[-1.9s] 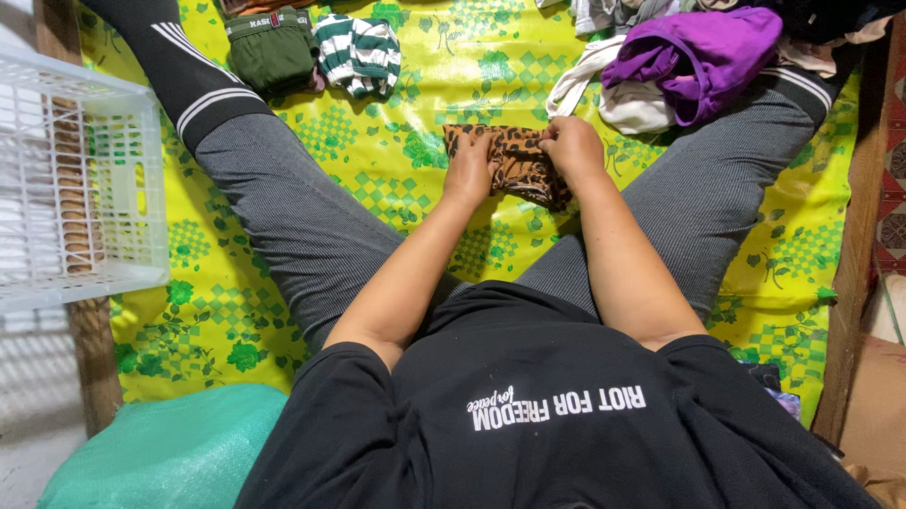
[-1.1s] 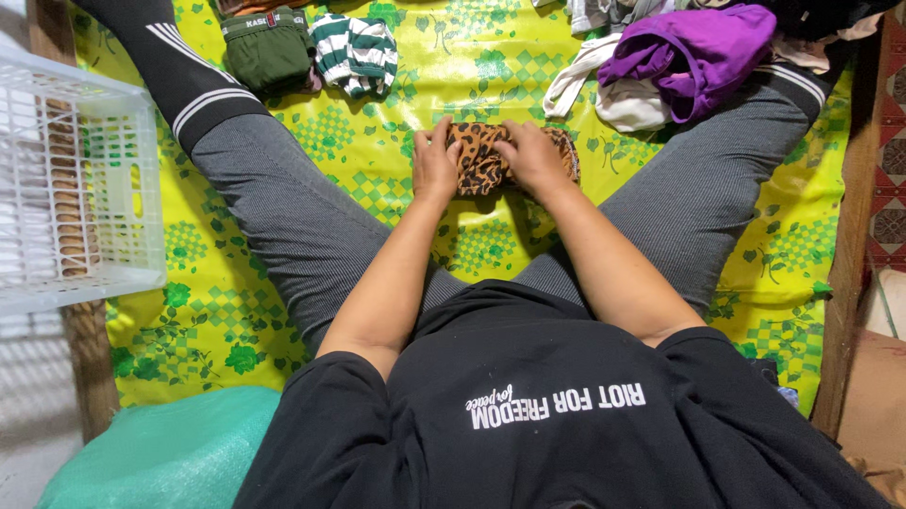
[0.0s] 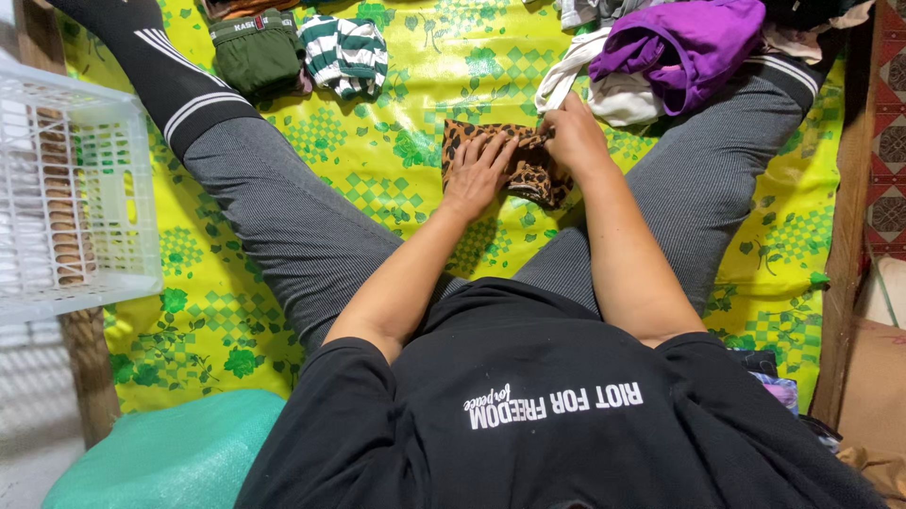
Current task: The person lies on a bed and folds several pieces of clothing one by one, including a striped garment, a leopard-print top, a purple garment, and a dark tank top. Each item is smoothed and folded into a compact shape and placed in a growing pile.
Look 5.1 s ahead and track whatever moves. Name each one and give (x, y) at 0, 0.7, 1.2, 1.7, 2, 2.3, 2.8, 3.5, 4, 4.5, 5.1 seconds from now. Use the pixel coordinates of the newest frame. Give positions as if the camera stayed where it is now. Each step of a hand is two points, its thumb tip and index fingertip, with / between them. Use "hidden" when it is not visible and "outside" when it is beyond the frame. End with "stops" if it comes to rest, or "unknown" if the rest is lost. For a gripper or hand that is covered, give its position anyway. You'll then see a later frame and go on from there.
leopard-print garment: (510, 160) (509, 160) (490, 160) (473, 166) (467, 165) (461, 167) (467, 143) (413, 116) (329, 42) (335, 44) (343, 33)
left hand: (497, 173)/(516, 139) (486, 174)/(521, 153) (469, 158)/(449, 134) (469, 158)/(456, 161) (458, 155)/(439, 141) (458, 158)/(428, 137) (446, 135)/(428, 129) (398, 114)/(359, 98) (335, 71)/(316, 39) (347, 82)/(333, 43) (339, 65)/(328, 28)
right hand: (552, 142)/(546, 133) (542, 163)/(569, 141) (521, 145)/(541, 123) (479, 153)/(469, 146) (488, 155)/(488, 132) (471, 159)/(475, 126) (483, 145)/(476, 114) (432, 130)/(434, 75) (343, 64)/(335, 24) (347, 78)/(344, 25) (410, 100)/(405, 63)

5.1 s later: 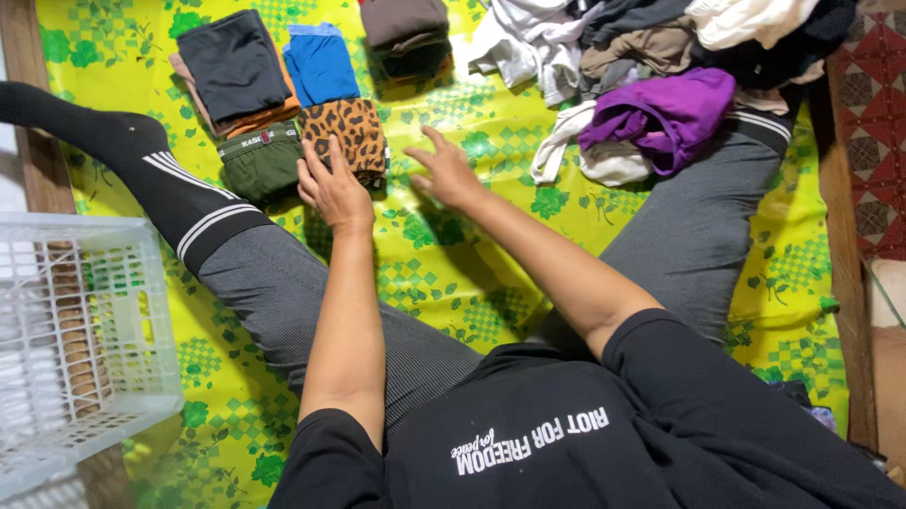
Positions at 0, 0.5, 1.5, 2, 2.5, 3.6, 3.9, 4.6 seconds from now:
leopard-print garment: (345, 137) (373, 169) stops
purple underwear: (662, 115) (681, 114) (488, 241) (450, 241) (464, 239) (472, 242) (484, 254) (530, 190)
left hand: (344, 164)/(331, 134) (523, 206)/(514, 175) (448, 222)/(443, 219) (382, 216)/(389, 217) (559, 212)/(565, 198) (572, 217)/(593, 190) (449, 223)/(457, 217) (406, 179)/(412, 167)
right hand: (412, 183)/(404, 151) (690, 130)/(720, 93) (534, 213)/(533, 202) (540, 215)/(534, 208) (536, 240)/(535, 214) (549, 234)/(538, 212) (546, 222)/(542, 210) (657, 138)/(670, 129)

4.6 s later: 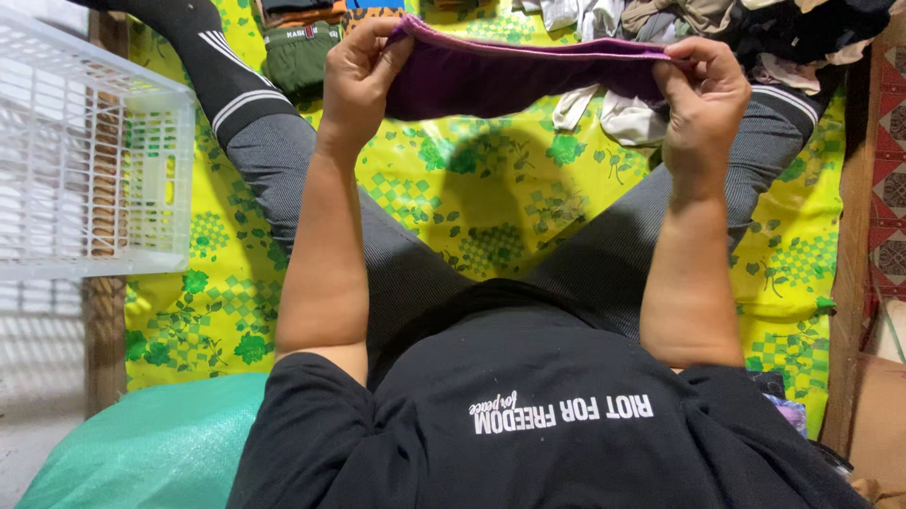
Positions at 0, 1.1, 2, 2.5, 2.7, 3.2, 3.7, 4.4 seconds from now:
purple underwear: (517, 76) (489, 144) (487, 141) (486, 143) (489, 143) stops
left hand: (406, 44)/(413, 33) (473, 238)/(480, 201) (461, 180)/(436, 180) (448, 184)/(422, 182) (444, 187)/(421, 182) (444, 209)/(445, 186) (435, 174)/(430, 167) (426, 149)/(399, 155)
right hand: (655, 64)/(668, 53) (510, 235)/(501, 204) (521, 170)/(531, 164) (525, 171)/(550, 169) (534, 179)/(555, 170) (551, 193)/(539, 180) (565, 154)/(562, 149) (565, 132)/(588, 131)

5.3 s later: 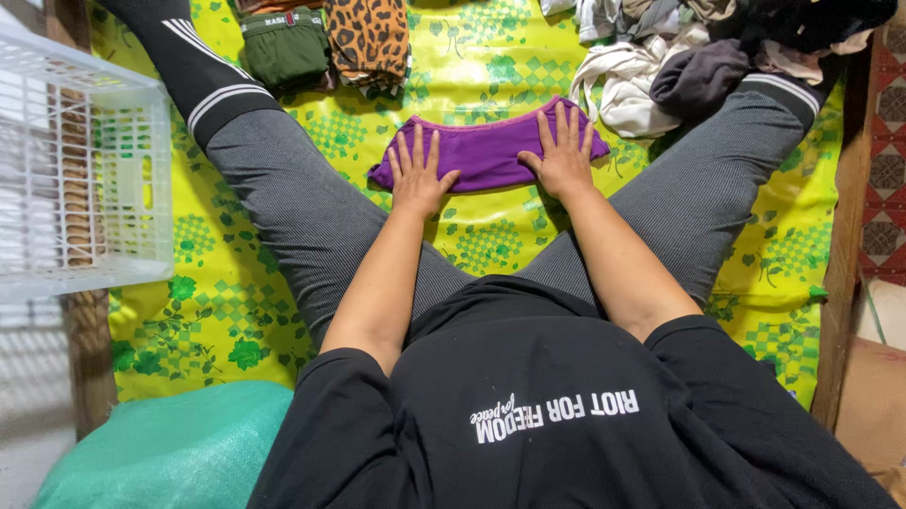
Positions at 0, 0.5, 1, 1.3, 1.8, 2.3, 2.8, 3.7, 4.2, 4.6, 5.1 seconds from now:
purple underwear: (488, 154) (483, 155) (501, 157) (520, 146) (519, 150) (523, 150) (525, 149) (517, 150) (514, 154) stops
left hand: (460, 171)/(435, 129) (411, 169)/(387, 164) (424, 158)/(402, 141) (488, 172)/(473, 134) (470, 180)/(450, 140) (466, 177)/(454, 144) (475, 186)/(466, 145) (500, 207)/(493, 155) (499, 213)/(501, 161) stops
right hand: (519, 157)/(542, 113) (515, 155)/(530, 115) (456, 177)/(445, 151) (487, 143)/(471, 145) (488, 160)/(500, 139) (486, 171)/(501, 160) (500, 171)/(505, 153) (494, 174)/(510, 156) (556, 159)/(587, 136) (573, 139)/(587, 123) (552, 152)/(575, 131)

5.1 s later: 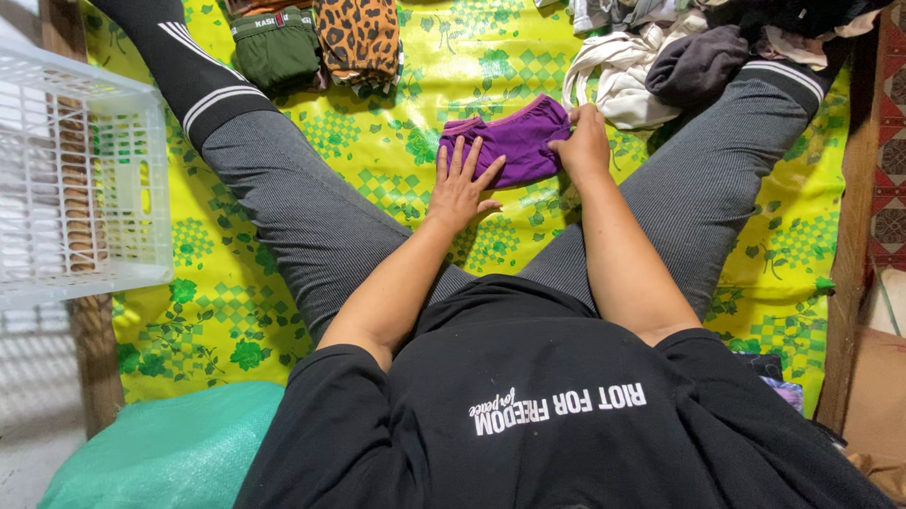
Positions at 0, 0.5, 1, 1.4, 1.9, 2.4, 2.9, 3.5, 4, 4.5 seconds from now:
purple underwear: (508, 146) (497, 149) (486, 148) (503, 150) (503, 144) (504, 150) (508, 148) (476, 145) stops
left hand: (501, 207)/(505, 156) (503, 208)/(505, 156) (490, 183)/(490, 151) (489, 182)/(490, 158) (488, 175)/(494, 164) (491, 179)/(500, 162) (488, 182)/(503, 161) (482, 169)/(486, 156) (473, 158)/(477, 155) (472, 154)/(452, 149)
right hand: (552, 144)/(575, 122) (529, 146)/(538, 138) (504, 153)/(506, 143) (557, 144)/(571, 111) (504, 168)/(502, 147) (540, 137)/(532, 125) (545, 153)/(564, 148) (490, 161)/(492, 148) (497, 165)/(490, 157) (486, 173)/(480, 153)

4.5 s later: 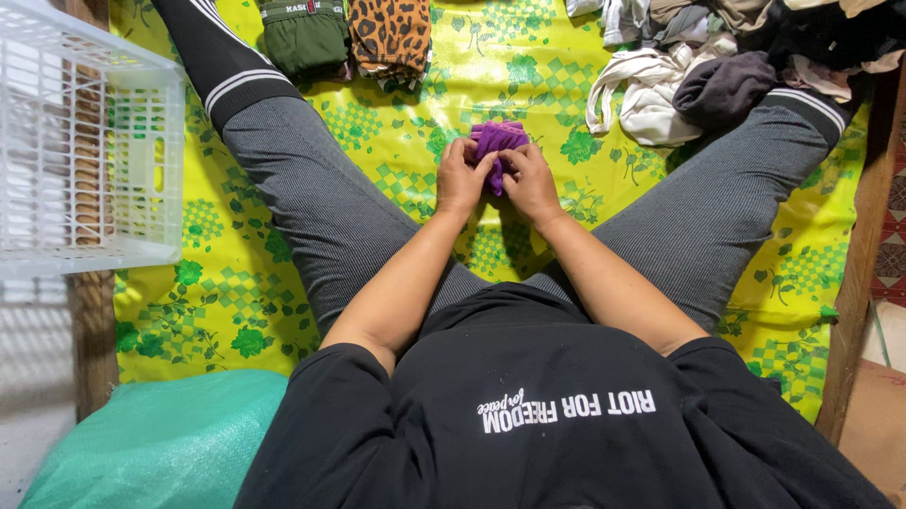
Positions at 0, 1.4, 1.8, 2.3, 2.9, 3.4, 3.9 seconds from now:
purple underwear: (497, 151) (505, 157) (496, 138) (488, 153) outside outside outside
left hand: (494, 154)/(475, 147) (485, 161)/(485, 168) (472, 132)/(486, 131) (489, 137)/(482, 129) (392, 31)/(407, 18) (393, 42)/(402, 35) (414, 43)/(420, 36)
right hand: (506, 173)/(502, 153) (485, 179)/(486, 141) (513, 148)/(507, 122) (503, 139)/(500, 131) outside outside outside

